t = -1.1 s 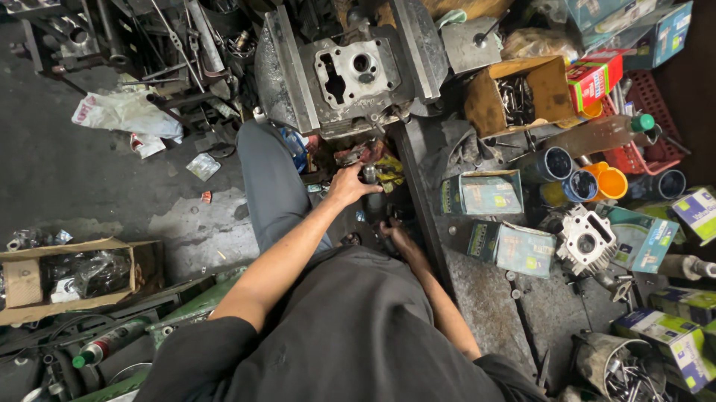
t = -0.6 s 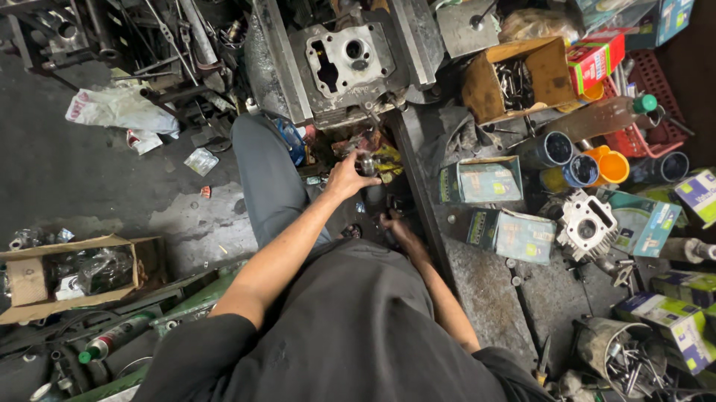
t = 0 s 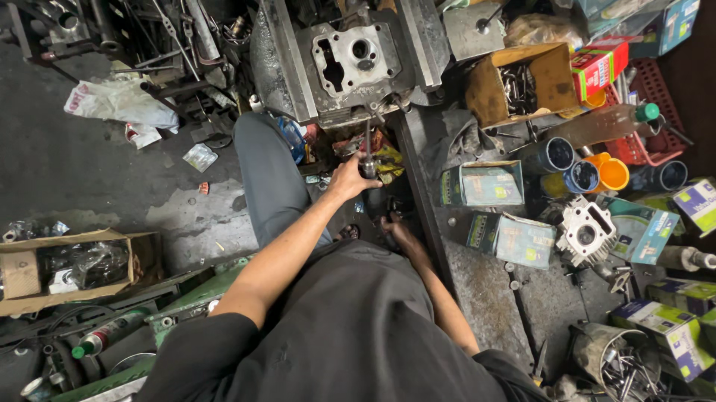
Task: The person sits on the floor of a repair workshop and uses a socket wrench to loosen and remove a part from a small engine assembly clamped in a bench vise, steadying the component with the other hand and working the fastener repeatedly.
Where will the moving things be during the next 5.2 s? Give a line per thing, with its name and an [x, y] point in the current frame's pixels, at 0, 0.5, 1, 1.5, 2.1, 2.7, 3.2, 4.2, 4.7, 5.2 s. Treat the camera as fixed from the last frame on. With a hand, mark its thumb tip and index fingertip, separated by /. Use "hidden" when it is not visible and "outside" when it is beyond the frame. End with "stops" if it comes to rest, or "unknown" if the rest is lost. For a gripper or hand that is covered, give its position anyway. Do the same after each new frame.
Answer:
grey electric drill: [375, 197] [376, 195] [377, 197] [376, 197] [376, 196] [410, 221] [555, 320] [557, 231] stops
thin steel rod tool: [368, 140] [368, 137] [368, 139] [368, 139] [368, 138] [375, 139] [385, 139] hidden hidden hidden
left hand: [382, 185]/[366, 156] [381, 185]/[365, 155] [380, 188]/[368, 156] [379, 187]/[368, 158] [379, 186]/[368, 160] [399, 239]/[397, 202] [402, 206]/[406, 198] [372, 149]/[367, 142] [358, 125]/[360, 129] [360, 128]/[367, 133]
right hand: [373, 213]/[373, 215] [376, 213]/[376, 210] [378, 214]/[377, 209] [376, 213]/[376, 208] [376, 212]/[375, 212] [371, 247]/[378, 227] [460, 307]/[470, 300] [423, 202]/[418, 197] [363, 114]/[352, 115] [369, 128]/[355, 129]

